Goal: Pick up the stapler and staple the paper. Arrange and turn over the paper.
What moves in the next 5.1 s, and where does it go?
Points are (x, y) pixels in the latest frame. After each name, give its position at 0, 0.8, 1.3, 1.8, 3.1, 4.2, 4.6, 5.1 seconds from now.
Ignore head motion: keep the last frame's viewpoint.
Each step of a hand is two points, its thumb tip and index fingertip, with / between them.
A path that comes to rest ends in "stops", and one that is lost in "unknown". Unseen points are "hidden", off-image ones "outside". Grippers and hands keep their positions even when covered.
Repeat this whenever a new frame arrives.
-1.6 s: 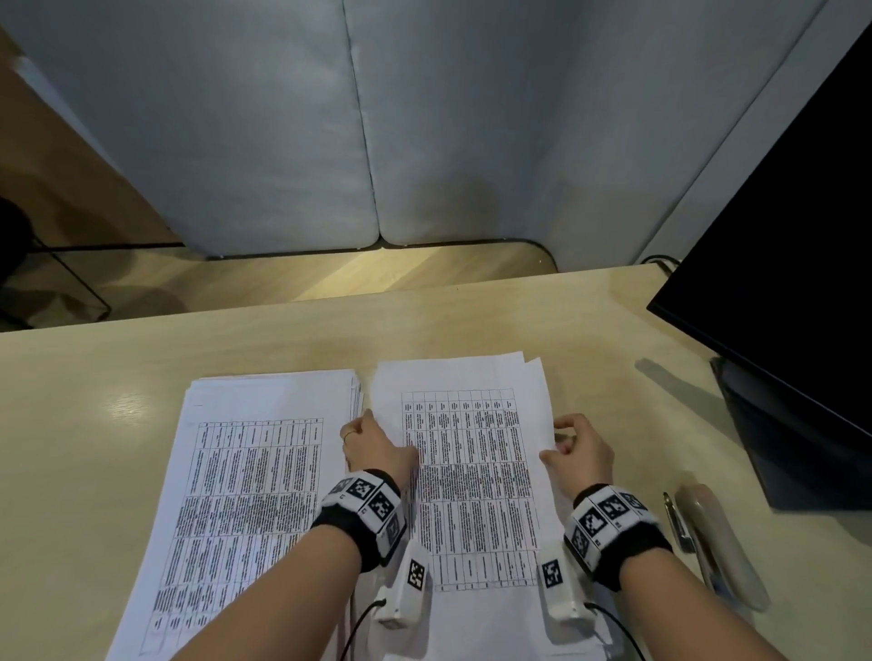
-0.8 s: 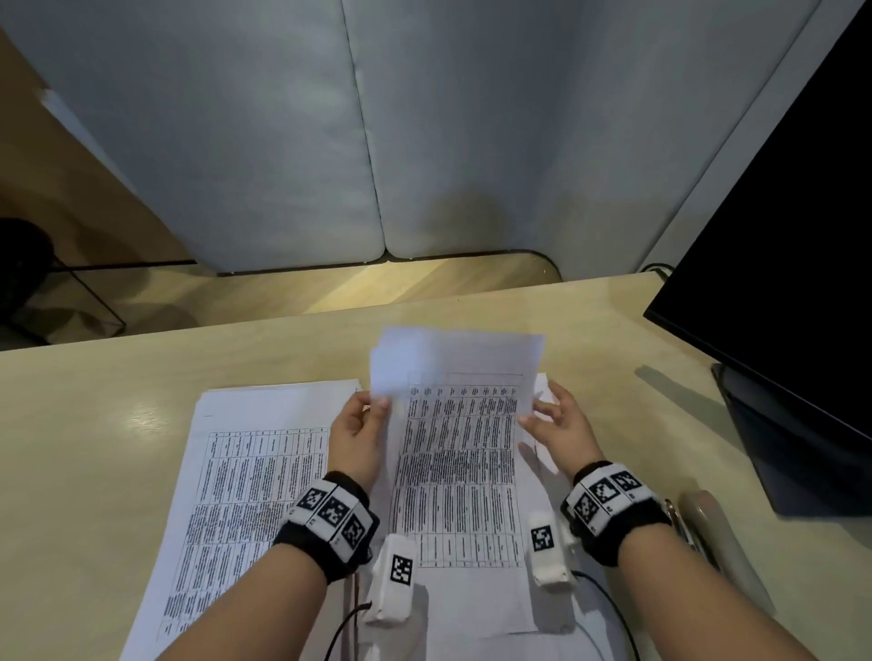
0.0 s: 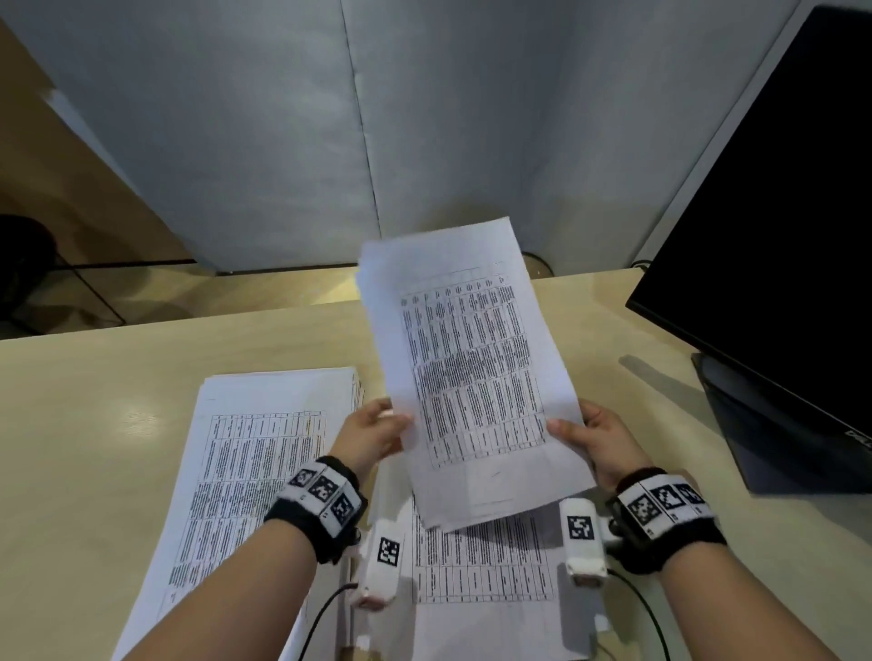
beige stapler: hidden hidden hidden hidden (534, 433) (536, 443) (539, 458) (571, 466)
set of printed sheets: (470, 371) (514, 373) (517, 355) (512, 474) (523, 499) (559, 506) (566, 511) (578, 521)
left hand: (409, 417)/(408, 408) (504, 363)/(500, 361) (470, 307)/(477, 302) (435, 352)/(397, 305) (493, 407)/(474, 423) (501, 423)/(482, 438) (505, 432)/(484, 446) (532, 452)/(529, 458)
right hand: (539, 431)/(537, 410) (558, 349)/(609, 295) (545, 366)/(564, 356) (577, 447)/(573, 433) (499, 434)/(524, 419) (502, 436)/(532, 438) (517, 461)/(541, 459) (528, 453)/(561, 458)

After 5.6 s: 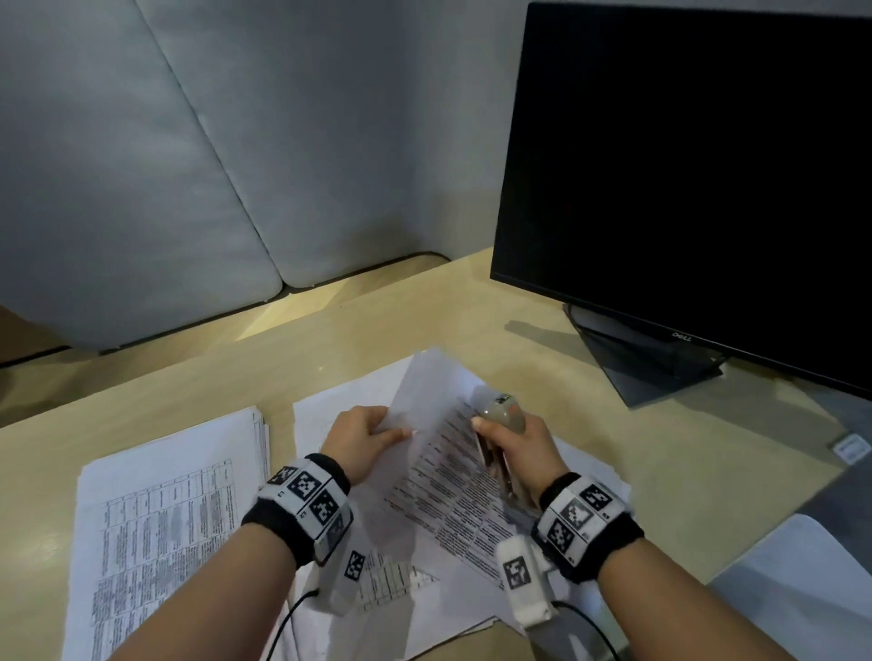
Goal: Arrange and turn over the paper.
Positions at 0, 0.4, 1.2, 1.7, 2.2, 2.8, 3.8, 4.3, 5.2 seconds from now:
beige stapler: (504, 436) (731, 548) (781, 629) (782, 580) (619, 439) (638, 457) hidden hidden hidden
set of printed sheets: (470, 484) (469, 485) (466, 484) (466, 484) (470, 479) (429, 471) (363, 353) (360, 361) (380, 366)
left hand: (410, 426)/(393, 445) (394, 427)/(386, 424) (395, 428)/(380, 435) (391, 425)/(377, 423) (396, 406)/(396, 399) (363, 385)/(361, 323) (300, 351)/(288, 334) (305, 351)/(285, 332) (326, 357)/(311, 343)
right hand: (472, 420)/(480, 435) (761, 510)/(735, 542) (761, 622)/(770, 628) (809, 540)/(789, 568) (628, 444)/(637, 447) (476, 380)/(467, 357) (421, 312)/(417, 301) (402, 330)/(408, 305) (419, 340)/(423, 314)

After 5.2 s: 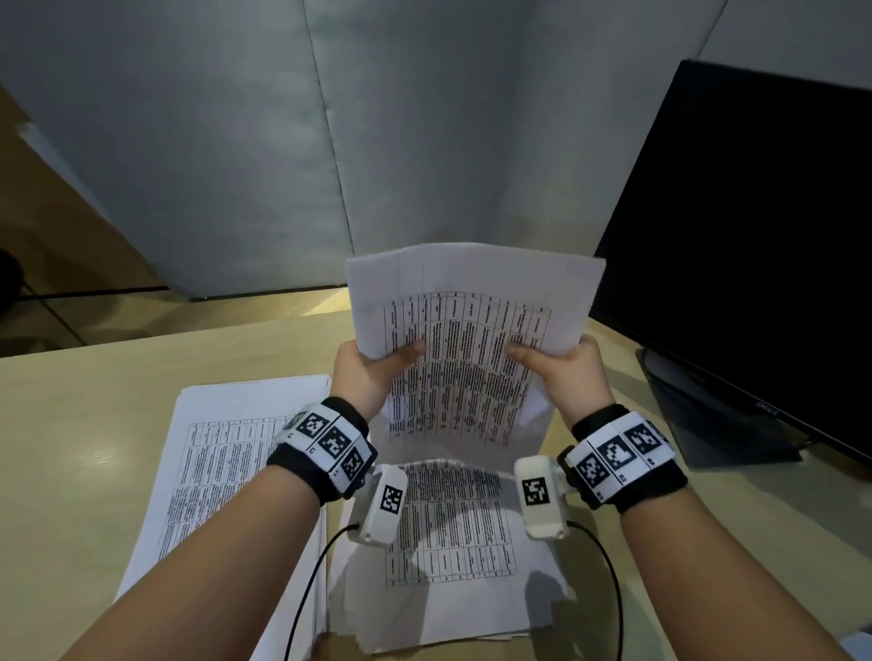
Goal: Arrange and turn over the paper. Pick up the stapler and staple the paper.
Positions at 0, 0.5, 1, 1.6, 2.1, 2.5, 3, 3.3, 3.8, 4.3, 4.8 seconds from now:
beige stapler: hidden (667, 501) (648, 330) (550, 316) (564, 315) (622, 435) (625, 468) (628, 488) stops
set of printed sheets: (466, 361) (484, 435) (502, 437) (495, 432) (499, 437) (471, 452) (457, 441) (332, 436) (238, 500) (228, 490) (228, 490)
set of printed sheets: (450, 518) (450, 518) (450, 518) (450, 518) (450, 518) (450, 518) (450, 518) (450, 518) (450, 518) (450, 518) (439, 468)
left hand: (420, 342)/(411, 327) (452, 389)/(447, 399) (472, 399)/(465, 418) (487, 415)/(479, 434) (476, 436)/(486, 439) (428, 416)/(426, 429) (415, 405)/(410, 407) (287, 381)/(279, 381) (194, 476)/(144, 449) (392, 435)/(360, 411) (381, 405)/(381, 407)
right hand: (506, 347)/(517, 323) (656, 477)/(682, 500) (620, 318)/(639, 314) (532, 279)/(533, 284) (546, 272)/(552, 289) (609, 430)/(635, 445) (545, 402)/(553, 393) (405, 425)/(424, 376) (308, 503)/(318, 450) (473, 458)/(525, 425) (478, 451)/(517, 413)

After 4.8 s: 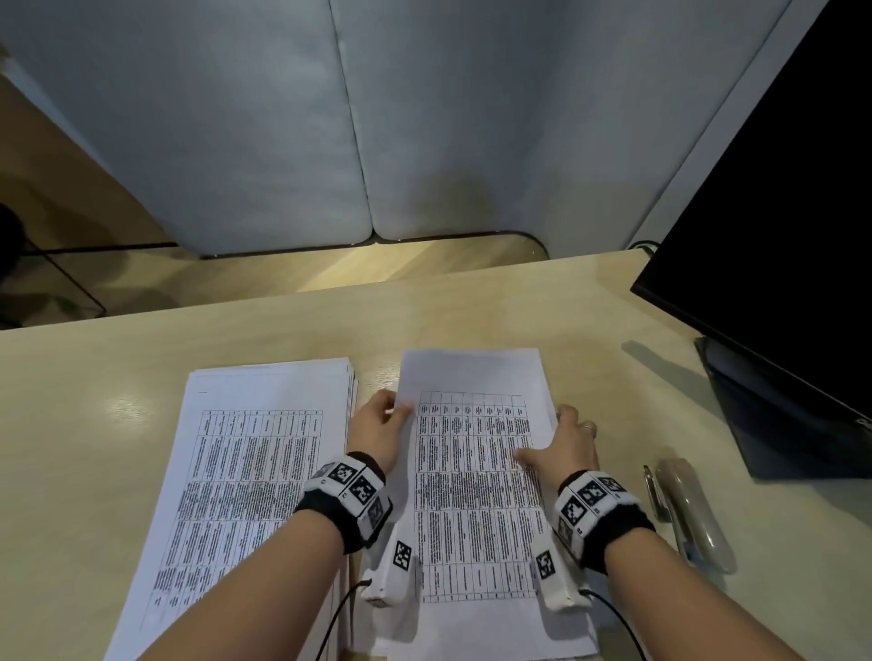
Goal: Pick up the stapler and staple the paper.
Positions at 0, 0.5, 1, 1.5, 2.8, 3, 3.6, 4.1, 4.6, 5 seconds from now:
set of printed sheets: (480, 491) (488, 487) (493, 497) (463, 493) (435, 406) (422, 374) (462, 395) (533, 522) (516, 535) (512, 530)
stack of printed papers: hidden (484, 658) (484, 658) (489, 645) (493, 523) (535, 405) (464, 457) (522, 530) (520, 552) (520, 552)
left hand: (407, 401)/(407, 402) (400, 388)/(398, 358) (398, 366)/(395, 345) (392, 360)/(400, 346) (392, 411)/(357, 408) (397, 396)/(389, 413) (456, 441)/(452, 474) (454, 406)/(444, 388) (441, 436)/(434, 396) (446, 414)/(445, 395)
right hand: (513, 452)/(558, 409) (561, 383)/(566, 358) (568, 381)/(570, 359) (517, 518)/(564, 474) (550, 451)/(594, 433) (528, 446)/(533, 491) (553, 452)/(566, 424) (599, 420)/(580, 385) (548, 408)/(523, 393) (514, 406)/(500, 352)

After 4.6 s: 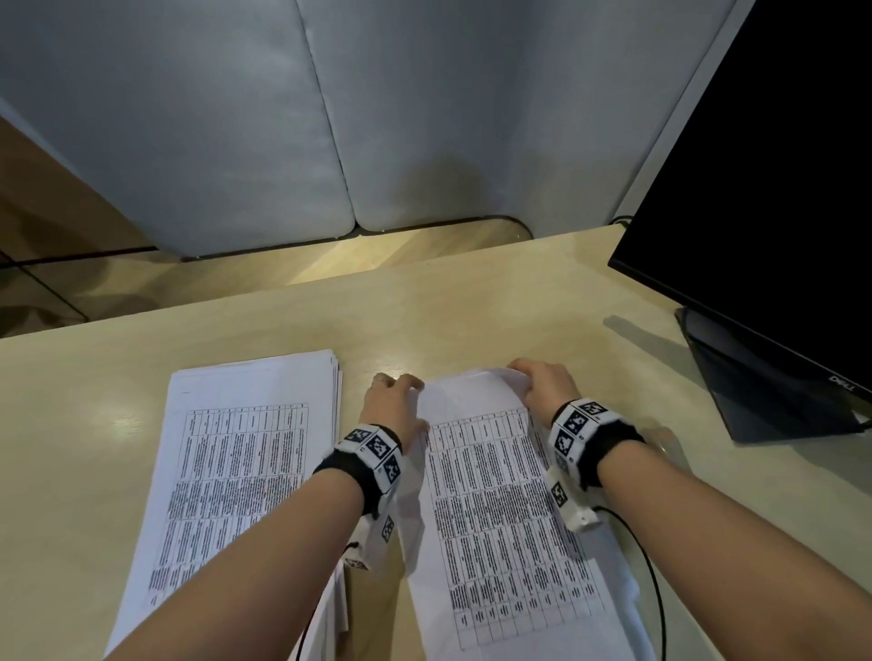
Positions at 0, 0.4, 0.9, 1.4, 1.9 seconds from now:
beige stapler: (665, 447) (665, 447) (665, 447) (657, 450) (542, 456)
set of printed sheets: (501, 511) (497, 505) (494, 512) (523, 524) (513, 528)
left hand: (428, 421)/(419, 382) (431, 399)/(429, 380) (483, 404)/(480, 382) (481, 411)/(471, 409) (487, 406)/(476, 416)
right hand: (532, 386)/(507, 374) (498, 387)/(482, 334) (484, 395)/(483, 384) (621, 446)/(654, 444) (492, 433)/(514, 428)

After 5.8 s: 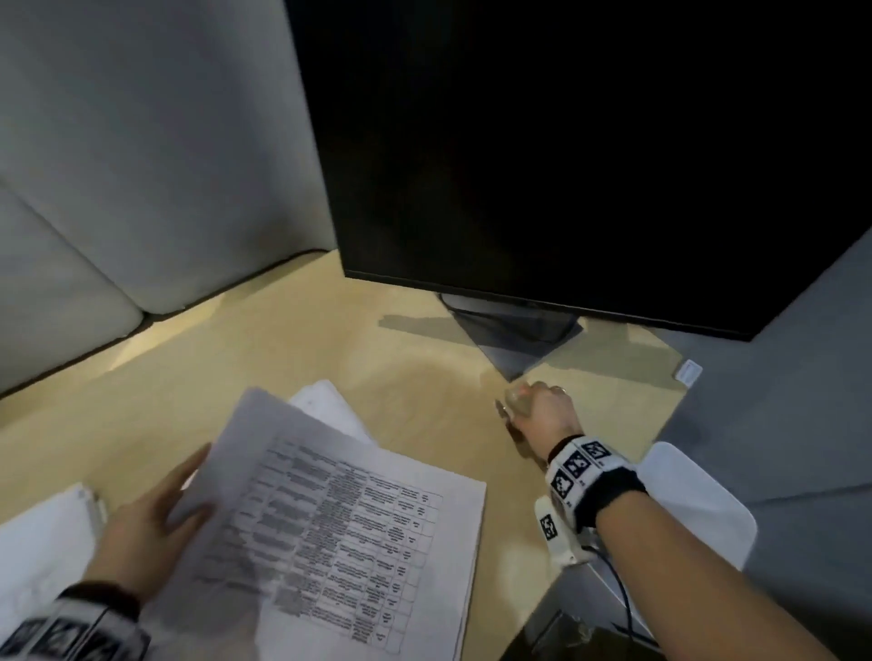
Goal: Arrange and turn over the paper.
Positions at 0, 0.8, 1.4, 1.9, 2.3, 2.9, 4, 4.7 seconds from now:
beige stapler: (519, 409) (247, 484) (247, 484) (247, 484) (247, 484) (247, 484) (386, 324) (40, 359)
set of printed sheets: (334, 538) (292, 538) (294, 533) (284, 441) (275, 378) (249, 402) (320, 477) (303, 472)
left hand: (218, 501)/(213, 440) (201, 480)/(195, 412) (226, 452)/(245, 419) (201, 438)/(195, 416) (186, 416)/(163, 385) (184, 401)/(145, 367) (259, 429)/(265, 444) (277, 446)/(281, 457)
right hand: (514, 396)/(523, 395) (318, 440)/(288, 394) (321, 422)/(307, 419) (322, 354)/(343, 295) (338, 364)/(336, 331) (324, 347)/(298, 315) (400, 316)/(411, 311) (199, 296)/(222, 312)

